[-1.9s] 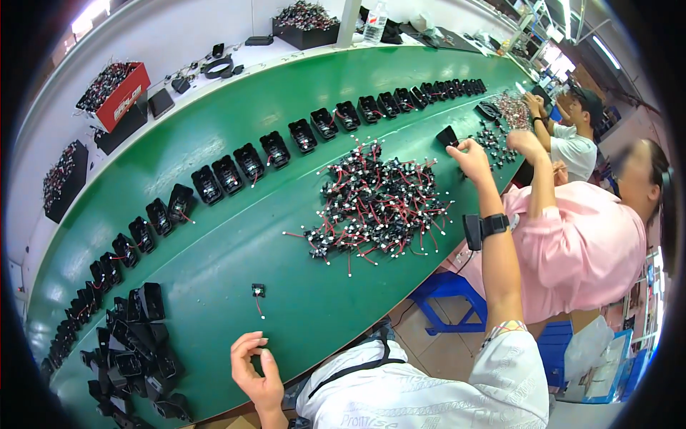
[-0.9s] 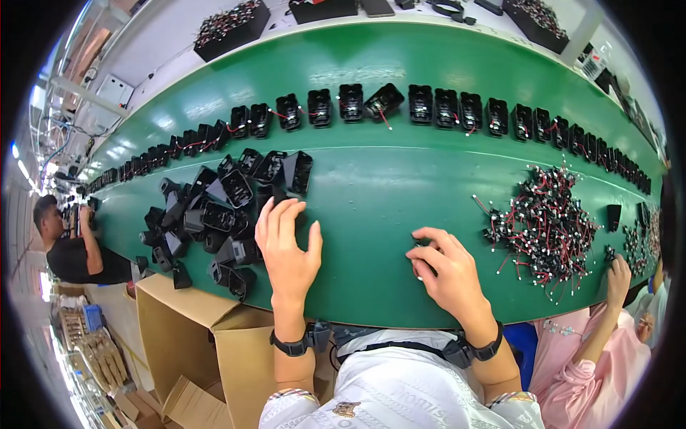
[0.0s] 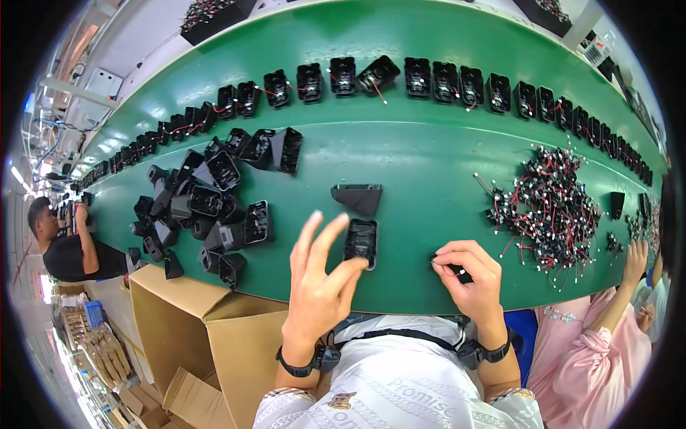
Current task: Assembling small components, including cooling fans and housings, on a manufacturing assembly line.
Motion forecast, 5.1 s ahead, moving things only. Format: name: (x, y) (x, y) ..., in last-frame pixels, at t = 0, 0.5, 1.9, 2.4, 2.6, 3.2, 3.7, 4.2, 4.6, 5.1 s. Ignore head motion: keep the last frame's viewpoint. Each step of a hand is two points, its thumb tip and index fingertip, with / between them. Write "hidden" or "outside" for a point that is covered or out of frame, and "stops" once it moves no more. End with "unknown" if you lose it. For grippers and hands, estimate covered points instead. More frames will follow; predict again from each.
black plastic housing: (361, 243) (392, 260) (418, 286) (419, 289) (419, 279) (454, 263) (610, 199) stops
black plastic housing: (358, 197) (381, 190) (381, 190) (381, 190) (381, 190) (381, 190) (381, 190) (381, 190) (389, 240) (386, 252)
small component with red wire: (443, 263) (433, 270) (423, 299) (419, 298) (417, 288) (459, 270) hidden hidden hidden hidden
small component with red wire: hidden hidden hidden hidden hidden hidden hidden hidden (497, 197) (490, 217)
small component with red wire: hidden hidden hidden hidden hidden hidden hidden hidden (494, 210) (492, 224)
left hand: (358, 273)/(360, 267) (360, 267)/(404, 249) (415, 312)/(418, 255) (418, 312)/(420, 256) (418, 306)/(411, 252) (436, 296)/(432, 243) (359, 226)/(356, 187) (369, 224)/(375, 177) (388, 260)/(395, 247) (396, 265)/(395, 224)
right hand: (440, 263)/(441, 259) (432, 276)/(434, 270) (427, 305)/(428, 304) (427, 300)/(425, 300) (428, 305)/(432, 289) (457, 286)/(475, 262) (603, 205)/(615, 202) (602, 212)/(612, 202) (486, 235)/(496, 217) (486, 241)/(495, 227)

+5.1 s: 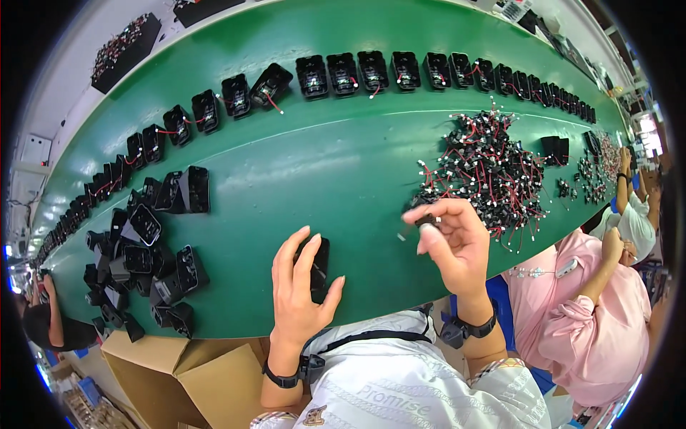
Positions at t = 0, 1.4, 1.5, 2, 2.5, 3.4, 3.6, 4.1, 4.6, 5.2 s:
black plastic housing: (315, 268) (301, 284) (300, 285) (303, 287) (314, 300) (336, 308) (338, 309) (341, 304) (338, 298) (350, 302)
small component with red wire: (424, 219) (350, 288) (350, 288) (351, 289) (356, 290) (343, 312) (340, 313) (348, 307) (345, 310) hidden
small component with red wire: (416, 205) (367, 219) stops
small component with red wire: (420, 211) (374, 225) stops
left hand: (334, 276)/(317, 238) (316, 296)/(292, 260) (316, 297)/(289, 258) (318, 307)/(285, 264) (311, 324)/(298, 257) (353, 331)/(330, 279) (353, 333)/(330, 278) (350, 333)/(328, 272) (358, 313)/(340, 256) (336, 319)/(312, 251)
right hand: (418, 230)/(424, 214) (377, 257)/(370, 251) (386, 247)/(379, 240) (369, 299)/(359, 292) (373, 292)/(375, 290) (357, 311)/(363, 301) (354, 313)/(359, 306) (362, 309)/(373, 303) (370, 295)/(377, 291) (353, 324)/(344, 301)

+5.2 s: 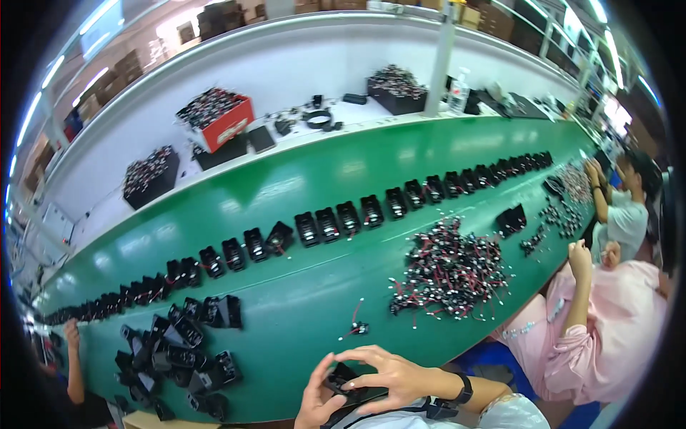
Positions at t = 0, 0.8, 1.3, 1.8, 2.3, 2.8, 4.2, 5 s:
black plastic housing: (352, 384) (489, 198) (493, 219) (498, 223) (498, 223) hidden hidden hidden
black plastic housing: (224, 369) (224, 369) (224, 369) (224, 369) (224, 369) (227, 371) (262, 360) (335, 376)
small component with red wire: (357, 326) (357, 326) (357, 326) (357, 326) (357, 332) (357, 337) (347, 345) (347, 345)
small component with red wire: (363, 329) (363, 329) (363, 329) (363, 329) (362, 337) (361, 345) (384, 346) (386, 345)
left hand: (344, 399)/(321, 355) (344, 377)/(332, 346) (348, 381)/(337, 352) (353, 381)/(347, 353) (291, 380)/(277, 363) (226, 366)/(211, 354) (292, 373)/(274, 361) (347, 389)/(331, 358)
right hand: (356, 398)/(346, 382) (485, 222)/(490, 205) (496, 233)/(495, 210) (541, 222)/(538, 224) (347, 359)/(343, 336) (354, 366)/(344, 342) (385, 351)/(382, 340) (386, 350)/(379, 341)

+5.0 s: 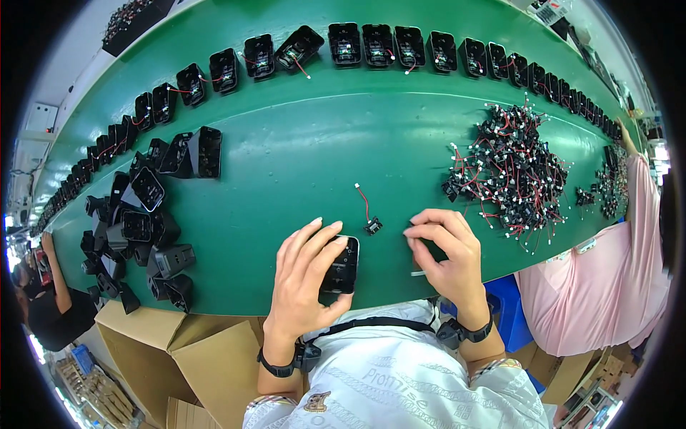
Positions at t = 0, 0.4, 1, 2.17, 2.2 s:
black plastic housing: (340, 265) (335, 263) (349, 265) (263, 249) (253, 246)
left hand: (350, 285)/(342, 238) (350, 285)/(330, 234) (353, 284)/(332, 234) (288, 241)/(271, 205) (278, 237)/(258, 203)
right hand: (414, 243)/(412, 229) (416, 242)/(417, 231) (420, 238)/(423, 223) (408, 250)/(410, 245) (414, 246)/(415, 242)

